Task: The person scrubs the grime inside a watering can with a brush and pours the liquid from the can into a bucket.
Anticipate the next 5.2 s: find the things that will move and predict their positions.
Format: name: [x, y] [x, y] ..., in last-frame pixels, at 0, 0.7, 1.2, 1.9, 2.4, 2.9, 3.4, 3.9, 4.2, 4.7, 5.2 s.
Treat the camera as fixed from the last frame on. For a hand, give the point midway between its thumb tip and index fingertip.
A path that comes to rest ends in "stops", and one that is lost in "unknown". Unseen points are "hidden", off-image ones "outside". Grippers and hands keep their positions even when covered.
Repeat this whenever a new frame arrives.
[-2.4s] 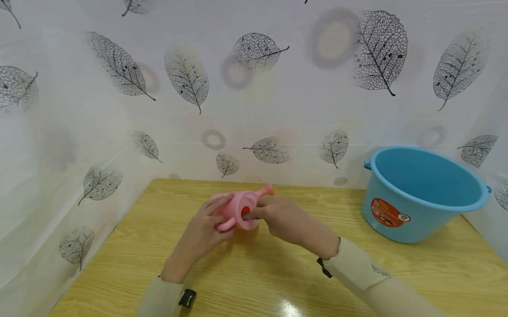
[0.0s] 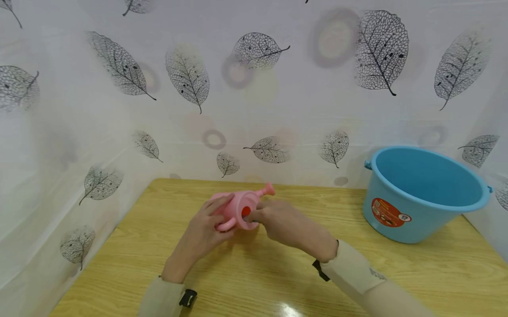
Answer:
small blue-grey brush: [248, 218] [247, 217] [253, 217] [254, 217] [254, 216] [251, 216] [255, 213] [257, 211] [254, 213] stops
right hand: [258, 222] [258, 222] [257, 219] [256, 218] [254, 219] [250, 220] [256, 216] [261, 213] [255, 217] [249, 215] [252, 212]

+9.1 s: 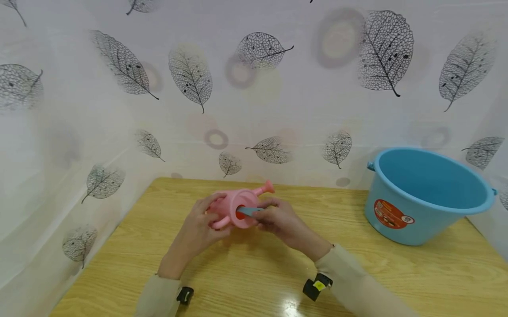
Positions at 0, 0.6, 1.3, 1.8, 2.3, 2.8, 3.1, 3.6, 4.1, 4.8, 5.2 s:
right hand: [253, 213] [266, 215] [261, 215] [254, 216] [250, 214] [252, 217] [255, 216] [262, 215] [258, 219] stops

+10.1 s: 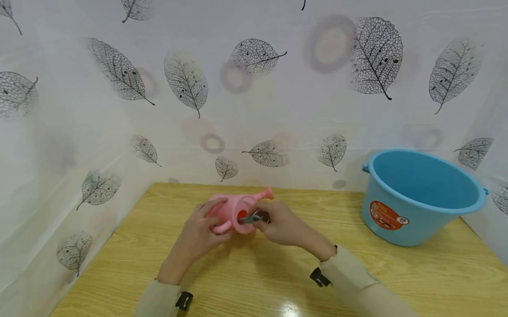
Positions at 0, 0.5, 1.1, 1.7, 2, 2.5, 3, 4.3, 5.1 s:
right hand: [249, 223] [260, 219] [254, 220] [245, 221] [245, 220] [252, 220] [259, 219] [249, 215] [251, 214]

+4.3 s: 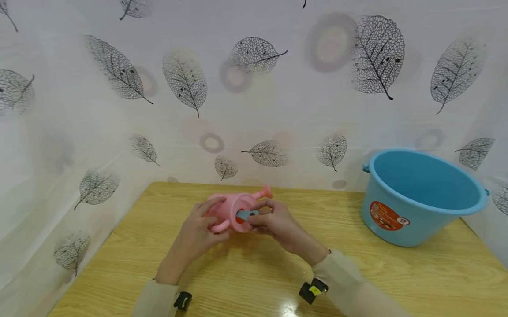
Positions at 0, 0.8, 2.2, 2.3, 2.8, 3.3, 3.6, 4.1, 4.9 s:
right hand: [249, 215] [250, 215] [255, 216] [254, 216] [250, 215] [253, 218] [259, 218] [266, 221] [257, 218]

